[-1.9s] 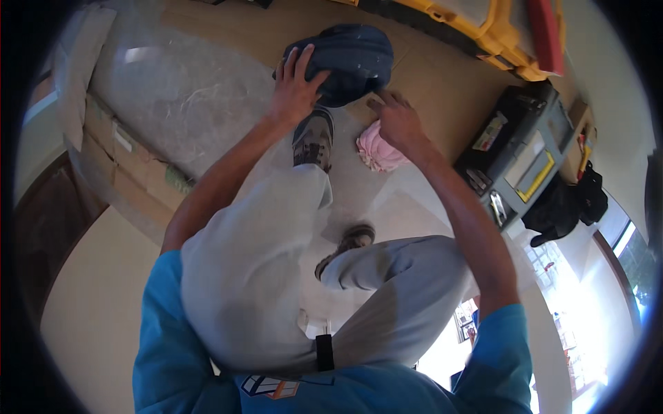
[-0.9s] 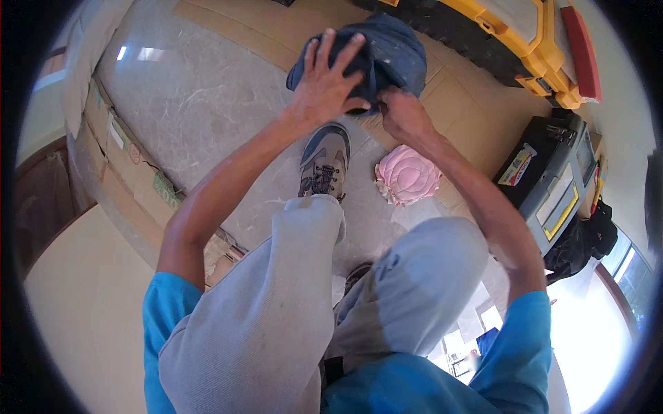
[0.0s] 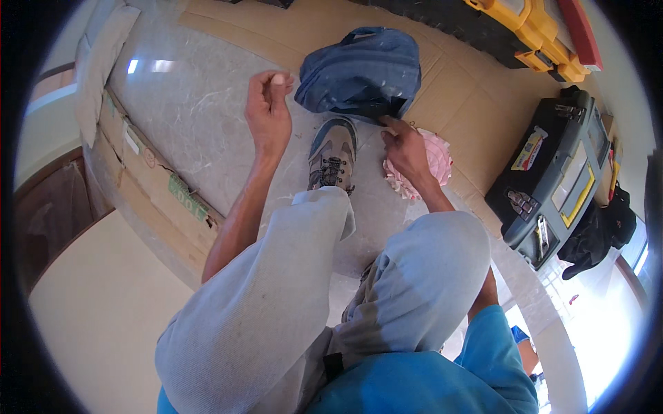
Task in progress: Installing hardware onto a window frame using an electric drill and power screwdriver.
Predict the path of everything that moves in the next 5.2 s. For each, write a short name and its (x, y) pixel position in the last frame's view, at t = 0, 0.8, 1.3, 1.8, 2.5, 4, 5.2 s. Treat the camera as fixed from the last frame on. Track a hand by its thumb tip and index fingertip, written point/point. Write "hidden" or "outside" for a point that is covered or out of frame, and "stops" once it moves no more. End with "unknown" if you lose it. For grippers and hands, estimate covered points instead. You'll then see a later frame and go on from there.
blue fabric tool bag: (360, 75) (353, 74) (394, 58) (394, 70) (359, 70) (370, 74) (380, 90)
left hand: (284, 79)/(286, 71) (307, 104)/(308, 107) (300, 86)/(304, 81) (332, 107)/(324, 93) (305, 17)/(297, 19) (366, 32)/(374, 20) (367, 133)/(375, 127)
right hand: (387, 136)/(383, 121) (377, 83)/(360, 65) (325, 100)/(325, 87) (462, 52)/(463, 53) (389, 155)/(381, 144) (393, 101)/(388, 94) (393, 73)/(402, 68)

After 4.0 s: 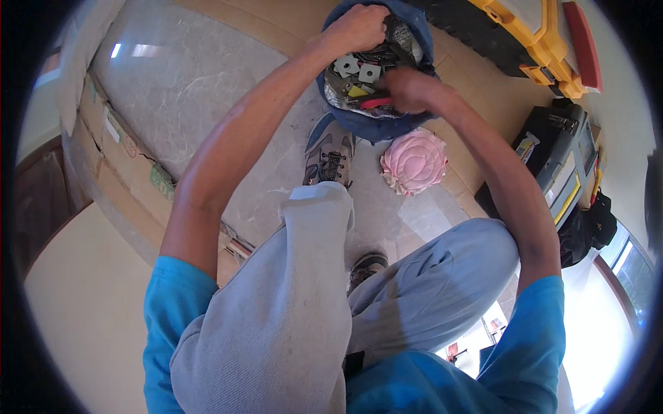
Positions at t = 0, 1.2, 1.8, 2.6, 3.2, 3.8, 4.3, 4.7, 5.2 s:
blue fabric tool bag: (377, 68) (386, 85) (382, 85) (382, 81) (380, 81) (378, 77) (368, 77) (367, 63) (377, 58)
thin dark drill bit: hidden hidden (392, 79) (382, 90) (375, 91) hidden hidden hidden hidden
left hand: (378, 25)/(386, 15) (369, 128)/(376, 122) (366, 97)/(371, 77) (384, 76)/(386, 74) (373, 77)/(379, 73) (351, 58)/(362, 42) (338, 52)/(337, 48) (330, 34)/(327, 33) (352, 61)/(357, 55)
right hand: (397, 97)/(392, 90) (398, 70)/(405, 65) (398, 62)/(391, 69) (395, 70)/(386, 70) (398, 65)/(389, 59) (369, 100)/(364, 66) (383, 118)/(368, 101) (391, 56)/(394, 54) (403, 52)/(390, 34)

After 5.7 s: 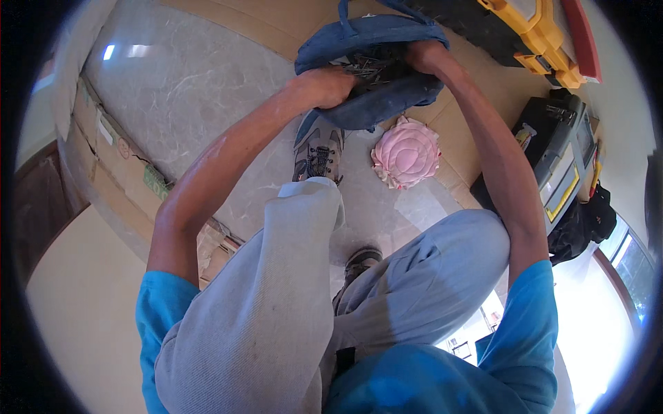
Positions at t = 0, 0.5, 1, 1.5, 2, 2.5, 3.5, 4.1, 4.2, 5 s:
blue fabric tool bag: (373, 68) (357, 72) (363, 80) (354, 79) (374, 76) (379, 72) (365, 39) (359, 51) (363, 50) (356, 55)
left hand: (343, 87)/(360, 84) (318, 77)/(327, 70) (330, 95)/(335, 78) (317, 91)/(325, 73) (343, 132)/(359, 106) (342, 112)/(353, 65) (335, 13)/outside (347, 42)/(353, 15) (343, 33)/(344, 10) (353, 53)/(348, 38)
right hand: (404, 52)/(404, 48) (397, 82)/(388, 74) (402, 101)/(396, 88) (393, 99)/(388, 87) (392, 41)/(385, 24) (396, 40)/(388, 23) (425, 12)/outside (388, 135)/(380, 118) (391, 133)/(382, 116) (378, 97)/(377, 96)

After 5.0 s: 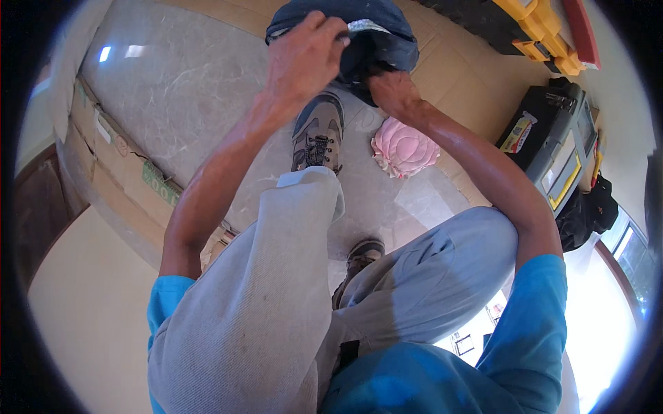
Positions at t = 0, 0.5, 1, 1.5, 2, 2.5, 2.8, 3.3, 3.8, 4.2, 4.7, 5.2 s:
blue fabric tool bag: (352, 43) (354, 38) (353, 46) (348, 43) (354, 39) (354, 39) (354, 39) (354, 39) (354, 39) (354, 39) (345, 32) (359, 31)
silver twist drill bit: hidden hidden (368, 85) (383, 72) (374, 69) (351, 57) (349, 62) (348, 66) (396, 37) (415, 27) hidden hidden
thin dark drill bit: hidden hidden hidden hidden hidden (330, 50) (327, 47) (327, 49) (354, 64) hidden hidden hidden
left hand: (349, 41)/(343, 27) (341, 26)/(327, 17) (341, 29)/(351, 25) (340, 33)/(348, 25) (322, 30)/(327, 13) (344, 64)/(335, 42) (341, 61)/(329, 43) (341, 59)/(327, 44) (358, 75)/(353, 58) (343, 43)/(332, 24) (315, 19)/(309, 19) (370, 162)/(339, 139)
right hand: (376, 87)/(375, 86) (370, 87)/(365, 80) (370, 87)/(364, 80) (391, 64)/(378, 60) (388, 56)/(374, 55) (376, 53)/(362, 60) (366, 64)/(355, 74) (362, 67)/(355, 85) (417, 31)/(418, 43) (441, 15)/(441, 27) (479, 154)/(476, 150) outside

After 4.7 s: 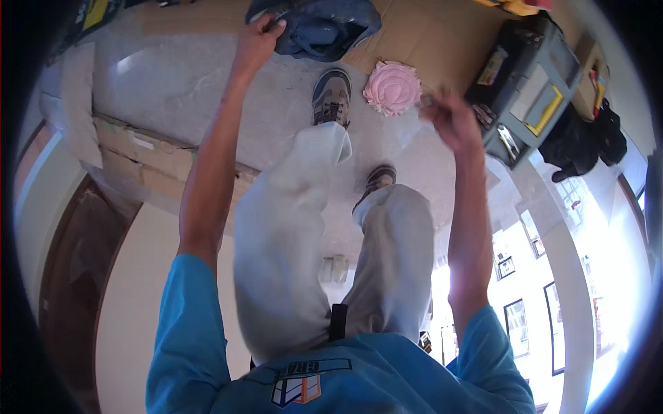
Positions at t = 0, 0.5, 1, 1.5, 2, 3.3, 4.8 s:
silver twist drill bit: hidden hidden hidden (601, 318) (625, 308) hidden hidden
left hand: (289, 26)/(285, 22) (337, 134)/(321, 124) (549, 282)/(541, 275) (603, 310)/(602, 303) (626, 308)/(625, 304) unknown
right hand: (439, 98)/(437, 94) (408, 336)/(407, 334) (487, 316)/(480, 317) (593, 325)/(595, 322) (622, 314)/(626, 309) unknown

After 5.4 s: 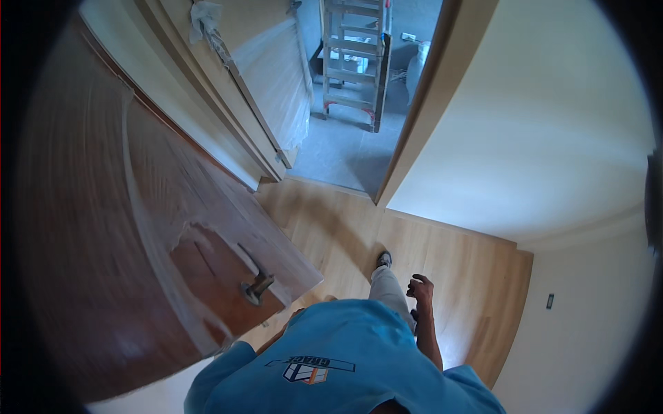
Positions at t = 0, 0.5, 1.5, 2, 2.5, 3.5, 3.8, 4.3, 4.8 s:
left hand: (301, 288)/(301, 289) (324, 250)/(324, 250) (363, 85)/(366, 87) (420, 84)/(421, 88) (453, 91)/(451, 95) (480, 131)/(478, 133) (490, 140)/(486, 142) (494, 153)/(491, 152) (494, 150)/(494, 153)
right hand: (410, 281)/(412, 276) (368, 189)/(366, 190) (312, 25)/(308, 28) (391, 8)/(388, 7) (451, 14)/(449, 12) (503, 160)/(502, 163) (500, 161)/(500, 164) (496, 162)/(497, 164) (497, 154)/(498, 156)

